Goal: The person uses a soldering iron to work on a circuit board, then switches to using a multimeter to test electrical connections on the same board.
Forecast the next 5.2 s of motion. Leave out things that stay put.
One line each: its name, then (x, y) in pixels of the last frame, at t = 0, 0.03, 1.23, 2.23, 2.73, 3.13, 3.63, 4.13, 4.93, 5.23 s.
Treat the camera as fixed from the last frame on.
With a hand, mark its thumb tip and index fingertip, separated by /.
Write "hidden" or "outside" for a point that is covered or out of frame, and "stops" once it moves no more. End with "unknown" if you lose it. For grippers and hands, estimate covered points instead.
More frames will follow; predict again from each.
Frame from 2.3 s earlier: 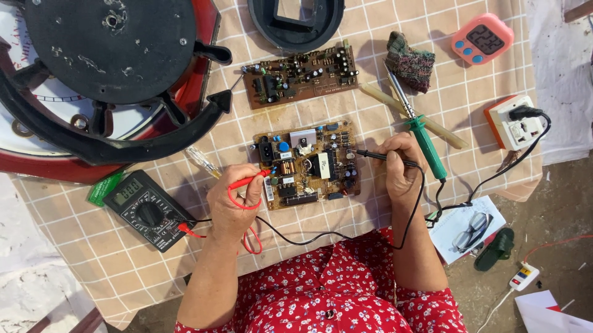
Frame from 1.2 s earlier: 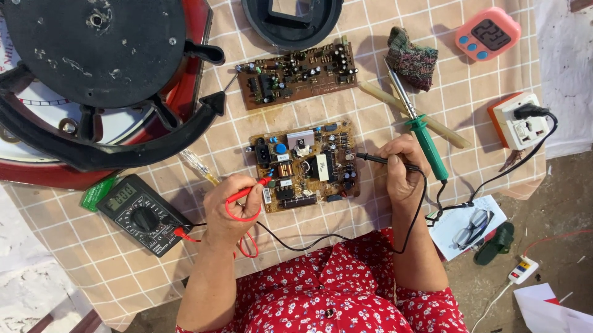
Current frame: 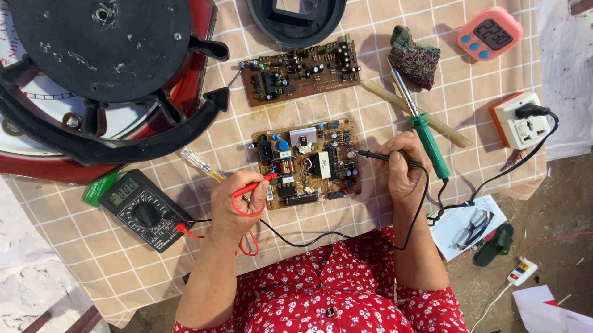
red multimeter probe: (255, 185) (255, 185) (254, 185) (254, 184) (255, 184) (255, 184) (254, 184) (255, 187) (253, 183) (245, 177)
left hand: (266, 182)/(262, 183) (266, 182)/(262, 183) (266, 180)/(261, 180) (265, 179)/(261, 179) (265, 179)/(263, 179) (266, 179)/(263, 179) (265, 179)/(264, 179) (266, 181)/(264, 183) (263, 178)/(262, 177) (257, 172)/(256, 171)

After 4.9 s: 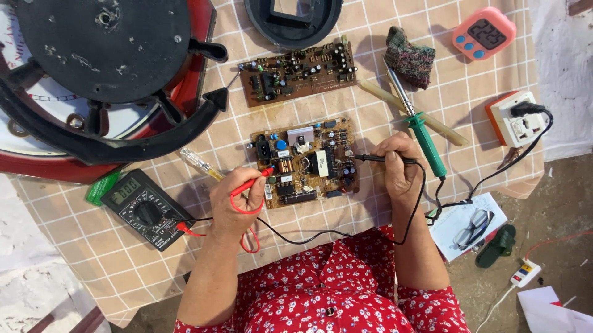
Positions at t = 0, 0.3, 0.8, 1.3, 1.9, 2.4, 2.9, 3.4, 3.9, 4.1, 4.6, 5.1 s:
red multimeter probe: (252, 182) (244, 177) (244, 184) (251, 190) (247, 196) (249, 197) (247, 199) (246, 186) (251, 180) stops
black multimeter probe: (383, 159) (377, 157) (376, 155) (371, 167) (369, 156) (369, 162) (365, 162) (365, 159) (370, 153) (372, 152) (369, 148) (383, 151)
left hand: (262, 177)/(261, 177) (256, 172)/(255, 171) (254, 177)/(254, 178) (259, 182)/(258, 184) (259, 187)/(259, 192) (255, 190)/(255, 194) (259, 189)/(255, 192) (257, 179)/(256, 177) (265, 175)/(265, 173) stops
right hand: (393, 148)/(385, 150) (387, 150)/(378, 151) (384, 149)/(379, 150) (403, 163)/(383, 160) (396, 145)/(377, 147) (392, 152)/(381, 160) (393, 158)/(382, 168) (391, 158)/(380, 169) (393, 147)/(381, 156) (394, 143)/(381, 153) (383, 137)/(371, 148) (407, 142)/(394, 151)

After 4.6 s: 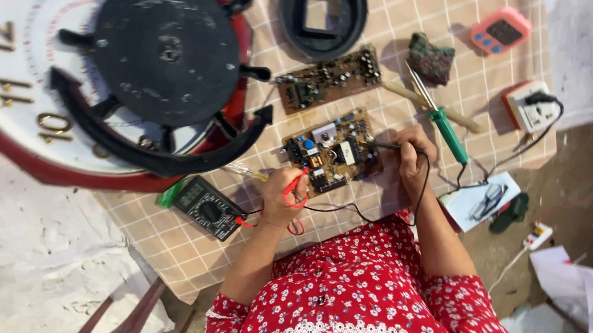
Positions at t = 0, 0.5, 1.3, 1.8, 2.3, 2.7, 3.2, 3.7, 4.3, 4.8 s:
red multimeter probe: (296, 181) (296, 180) (293, 180) (289, 192) (301, 188) (300, 190) (301, 191) (300, 195) (300, 195) (306, 193)
black multimeter probe: (397, 147) (409, 148) (408, 148) (406, 150) (407, 151) (409, 150) (409, 152) stops
left hand: (306, 177)/(306, 173) (307, 175)/(306, 173) (301, 174)/(302, 173) (298, 186)/(299, 185) (310, 183)/(309, 180) (309, 186)/(308, 183) (311, 185)/(309, 183) (308, 190)/(307, 189) (308, 188)/(307, 187) (315, 188)/(313, 185)
right hand: (410, 138)/(399, 146) (432, 140)/(419, 146) (428, 138)/(414, 138) (429, 139)/(413, 138) (425, 139)/(413, 141) (432, 140)/(419, 139) (428, 144)/(417, 144) (435, 146)/(422, 144) (419, 150)/(409, 149) (419, 150)/(410, 150)

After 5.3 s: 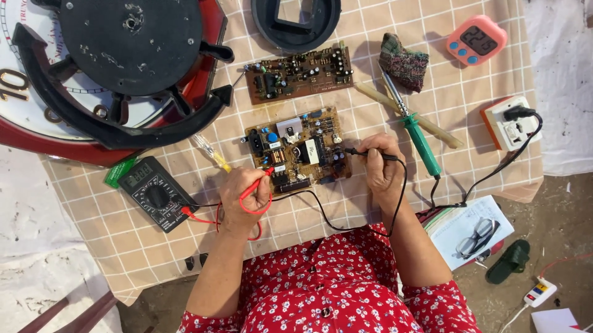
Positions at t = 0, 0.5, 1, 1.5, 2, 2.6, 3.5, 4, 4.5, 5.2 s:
black multimeter probe: (371, 154) (374, 158) (369, 156) (369, 157) (369, 156) (369, 157) (372, 160) (365, 165) (368, 167) (365, 174)
right hand: (378, 147)/(369, 148) (384, 148)/(373, 151) (377, 150)/(368, 151) (375, 152)/(366, 151) (374, 151)/(366, 151) (376, 150)/(368, 151) (381, 151)/(372, 155) (366, 157)/(358, 159) (367, 159)/(358, 160) (360, 167)/(354, 167)

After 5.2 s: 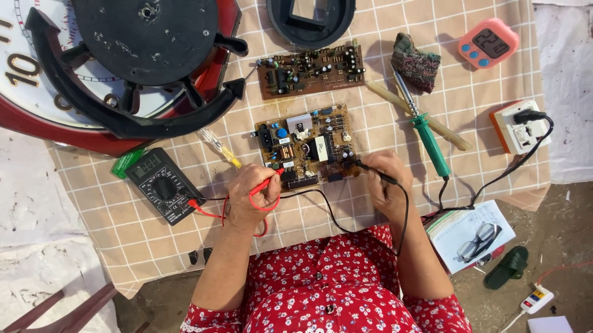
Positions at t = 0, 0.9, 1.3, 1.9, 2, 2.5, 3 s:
right hand: (372, 165)/(365, 164) (392, 167)/(383, 166) stops

